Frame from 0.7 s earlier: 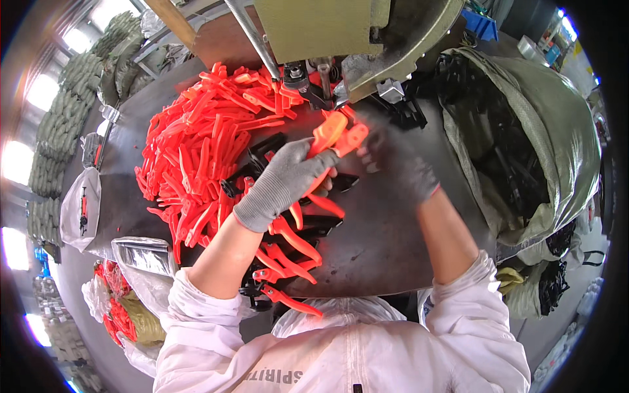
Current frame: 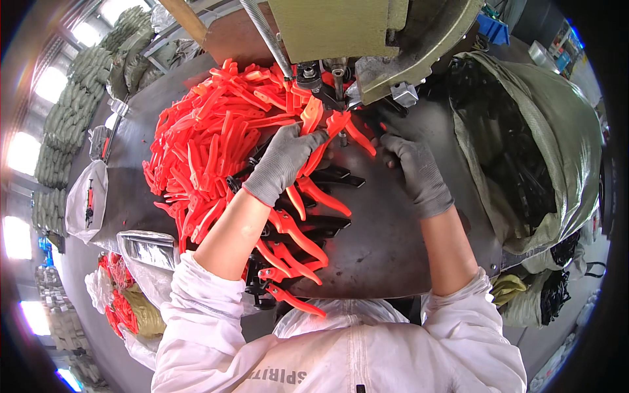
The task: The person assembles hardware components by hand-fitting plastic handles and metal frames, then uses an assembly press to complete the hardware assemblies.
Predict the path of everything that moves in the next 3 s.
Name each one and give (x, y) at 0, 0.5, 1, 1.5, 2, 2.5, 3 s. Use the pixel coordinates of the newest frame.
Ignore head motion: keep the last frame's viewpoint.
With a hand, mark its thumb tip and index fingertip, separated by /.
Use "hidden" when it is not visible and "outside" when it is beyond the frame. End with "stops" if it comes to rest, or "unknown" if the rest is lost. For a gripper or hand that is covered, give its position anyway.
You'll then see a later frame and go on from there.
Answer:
red plastic handle: (322, 147) (331, 150) (334, 156) (313, 213) stops
red plastic handle: (309, 126) (278, 124) (299, 142) (337, 147) (320, 143) (327, 151) (338, 141)
black metal frame: (378, 138) (355, 133) (354, 136) (332, 201) stops
black metal frame: hidden hidden hidden (380, 135) (376, 134) (353, 133) (360, 127)
left hand: (326, 132)/(326, 132) (295, 130)/(296, 133) (306, 134)/(307, 151) (343, 142)/(337, 152) (332, 124)/(338, 138) (322, 139)/(323, 143) (226, 289)/(234, 292)
right hand: (377, 152)/(370, 132) (364, 153)/(363, 129) (366, 161)/(367, 136) (364, 130)/(359, 126) (381, 122)/(375, 116) (363, 151)/(356, 126) (370, 144)/(361, 121)

